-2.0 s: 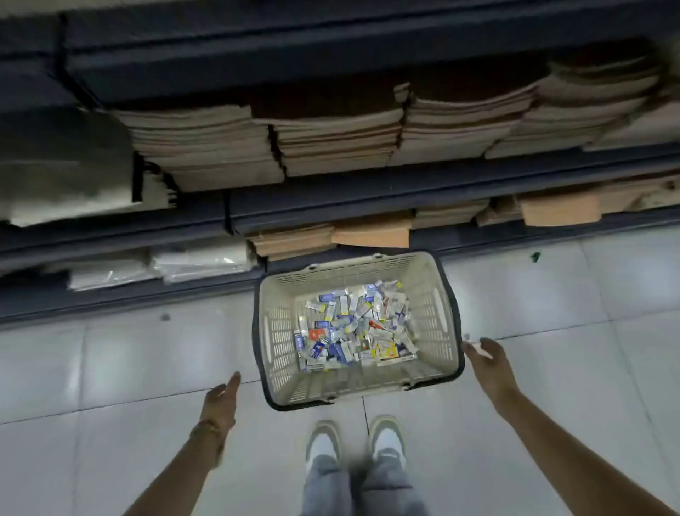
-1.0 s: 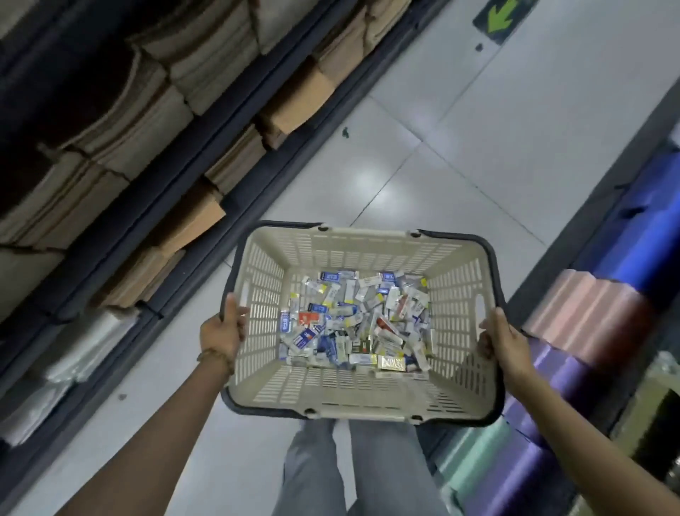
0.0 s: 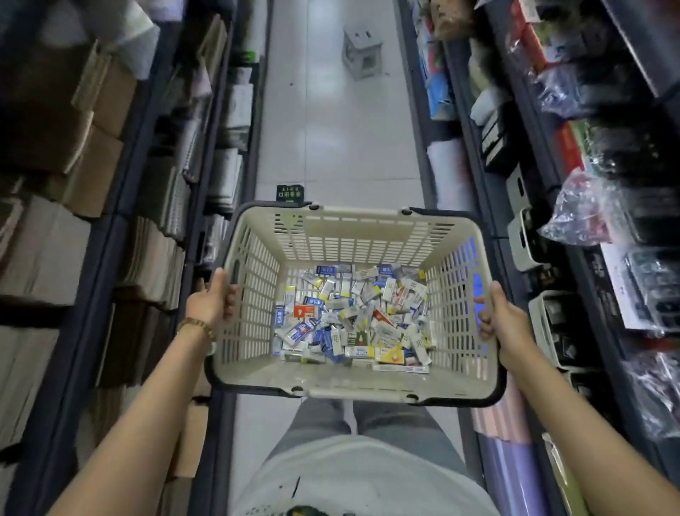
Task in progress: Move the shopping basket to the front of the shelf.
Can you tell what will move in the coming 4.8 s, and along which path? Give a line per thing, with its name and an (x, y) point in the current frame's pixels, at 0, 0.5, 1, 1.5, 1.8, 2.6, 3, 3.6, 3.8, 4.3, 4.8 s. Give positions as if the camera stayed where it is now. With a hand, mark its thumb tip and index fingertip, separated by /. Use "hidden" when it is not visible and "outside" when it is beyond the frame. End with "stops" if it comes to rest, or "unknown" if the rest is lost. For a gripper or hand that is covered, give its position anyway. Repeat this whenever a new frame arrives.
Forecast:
beige shopping basket: (356, 307) (364, 134) (347, 21) outside outside outside outside outside outside (291, 34) (286, 36)
left hand: (223, 267)/(242, 290) (254, 105)/(269, 125) outside/(272, 11) outside outside outside outside outside (280, 4)/(289, 1) (285, 55)/(292, 53) (277, 56)/(284, 57)
right hand: (491, 282)/(474, 303) (471, 104)/(459, 125) outside/(424, 16) outside outside outside outside outside outside (284, 6)/(291, 12) (278, 6)/(284, 13)

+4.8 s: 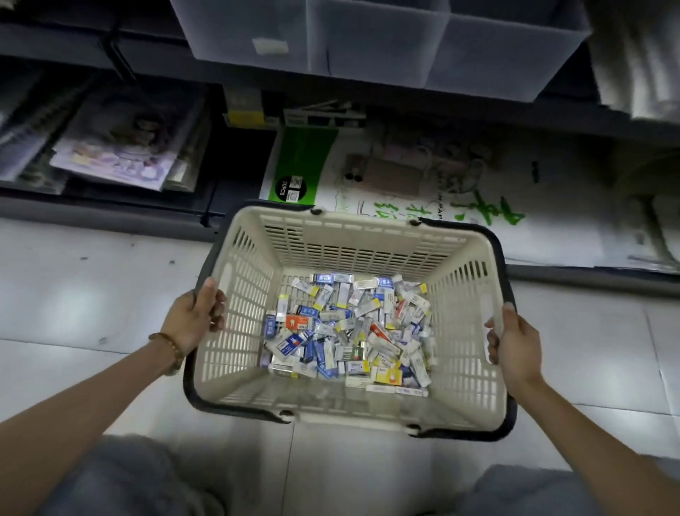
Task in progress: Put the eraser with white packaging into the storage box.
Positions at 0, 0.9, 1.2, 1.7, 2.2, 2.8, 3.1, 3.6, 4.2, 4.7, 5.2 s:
bunch of white erasers: hidden hidden hidden (337, 343) (342, 321) (336, 307) (310, 317) (312, 317) (314, 315) (305, 208) (337, 175)
white packaged eraser: hidden hidden hidden hidden hidden hidden hidden hidden (381, 343) (421, 229) (415, 186)
left hand: (216, 276)/(225, 303) (319, 297)/(327, 314) (314, 319)/(315, 334) (345, 329)/(348, 340) (343, 328)/(340, 317) (340, 316)/(338, 313) (322, 325)/(307, 311) (324, 315)/(318, 313) (326, 311)/(315, 309) (329, 203)/(331, 197) (355, 168)/(365, 165)
right hand: (507, 302)/(487, 326) (402, 348)/(415, 338) (400, 356)/(414, 339) (396, 346)/(404, 338) (369, 291)/(370, 286) (362, 300)/(354, 297) (379, 345)/(381, 340) (382, 357)/(386, 350) (386, 340)/(385, 337) (426, 201)/(411, 195) (445, 172)/(420, 154)

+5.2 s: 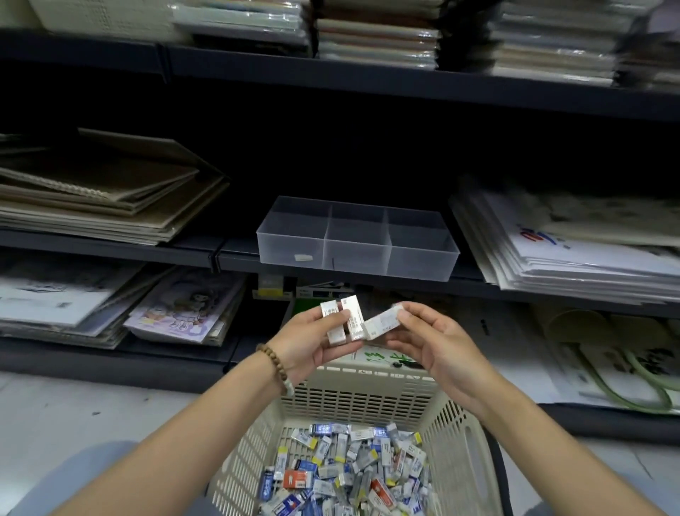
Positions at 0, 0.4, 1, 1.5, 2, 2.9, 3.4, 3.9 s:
bunch of white erasers: (342, 319) (345, 321) (349, 330) (354, 336) (341, 295) (276, 238) (274, 236) (274, 231)
white packaged eraser: (384, 322) (374, 319) (376, 320) (361, 340) (347, 296) (276, 239) (274, 238) (274, 233)
left hand: (352, 315)/(357, 314) (358, 307)/(362, 303) (351, 313)/(363, 316) (355, 313)/(371, 326) (344, 306)/(342, 292) (261, 225)/(266, 217) (265, 230)/(269, 219) (263, 231)/(267, 222)
right hand: (396, 314)/(384, 307) (383, 324)/(381, 319) (378, 326)/(370, 321) (367, 338)/(366, 322) (353, 292)/(353, 278) (271, 233)/(282, 225) (266, 231)/(270, 241) (276, 222)/(281, 232)

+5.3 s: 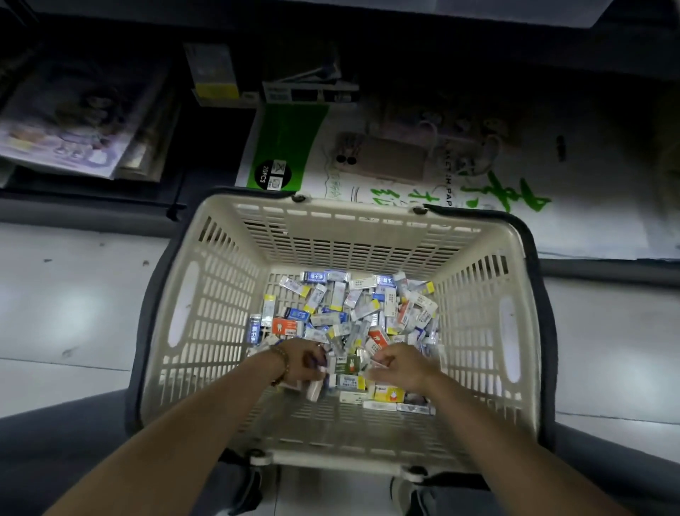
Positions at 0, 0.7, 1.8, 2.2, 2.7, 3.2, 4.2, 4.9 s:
bunch of white erasers: (316, 387) (316, 328) (283, 302) (290, 304) (296, 306) (290, 244) (369, 93) hidden
white packaged eraser: hidden hidden hidden (355, 286) (363, 283) (353, 223) (381, 103) hidden
left hand: (322, 372)/(321, 360) (316, 319)/(309, 316) (283, 288)/(293, 294) (296, 309)/(293, 300) (304, 303)/(292, 303) (295, 237)/(302, 249) (390, 71)/(372, 88) unknown
right hand: (364, 375)/(372, 365) (362, 347)/(374, 337) (320, 278)/(329, 279) (339, 285)/(340, 280) (359, 286)/(365, 276) (354, 228)/(355, 217) (463, 1)/(400, 43) unknown

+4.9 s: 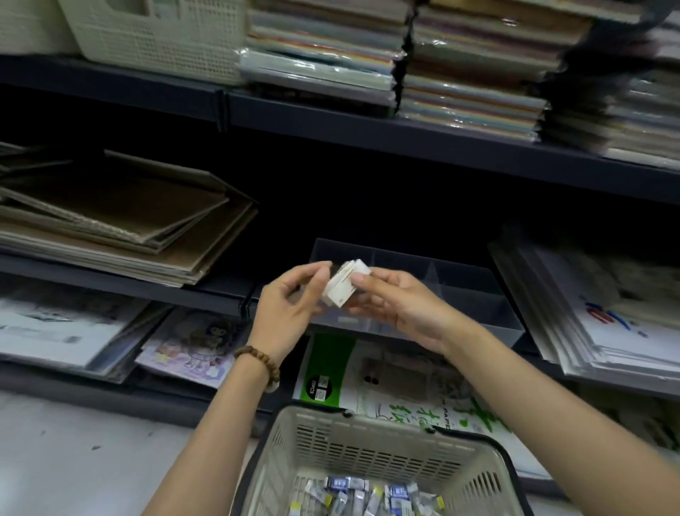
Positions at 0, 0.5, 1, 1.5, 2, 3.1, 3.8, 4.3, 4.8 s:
bunch of white erasers: (345, 282) (319, 280) (313, 293) (314, 297) (314, 303) stops
white packaged eraser: (348, 283) (320, 280) (314, 296) (315, 299) hidden hidden hidden hidden hidden
left hand: (327, 275)/(334, 264) (303, 284)/(312, 283) (303, 282)/(326, 290) (307, 286)/(320, 286) (314, 392)/(305, 365) outside outside (342, 502)/outside (322, 514)/outside
right hand: (352, 279)/(337, 277) (322, 280)/(325, 265) (311, 286)/(320, 292) (313, 284)/(320, 287) (411, 351)/(404, 338) outside outside outside outside

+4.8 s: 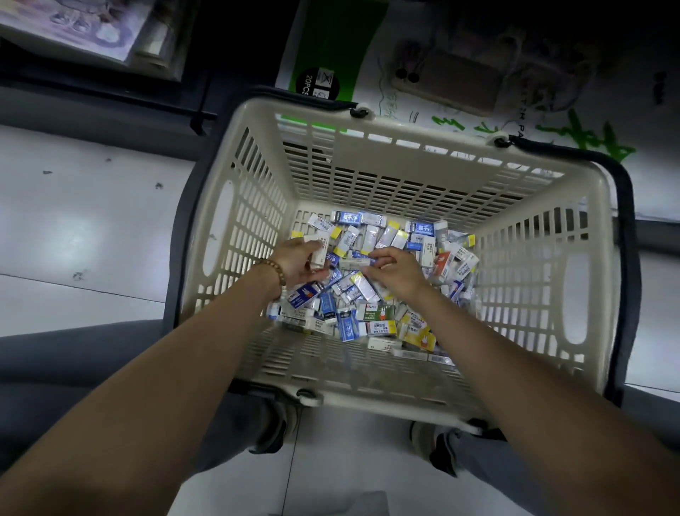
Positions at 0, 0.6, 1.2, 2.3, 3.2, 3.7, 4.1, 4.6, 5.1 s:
bunch of white erasers: (317, 251) (327, 191) outside hidden outside outside outside outside outside
left hand: (324, 244)/(323, 247) (337, 199)/(325, 190) outside unknown
right hand: (364, 269)/(371, 258) (404, 212)/(406, 204) unknown

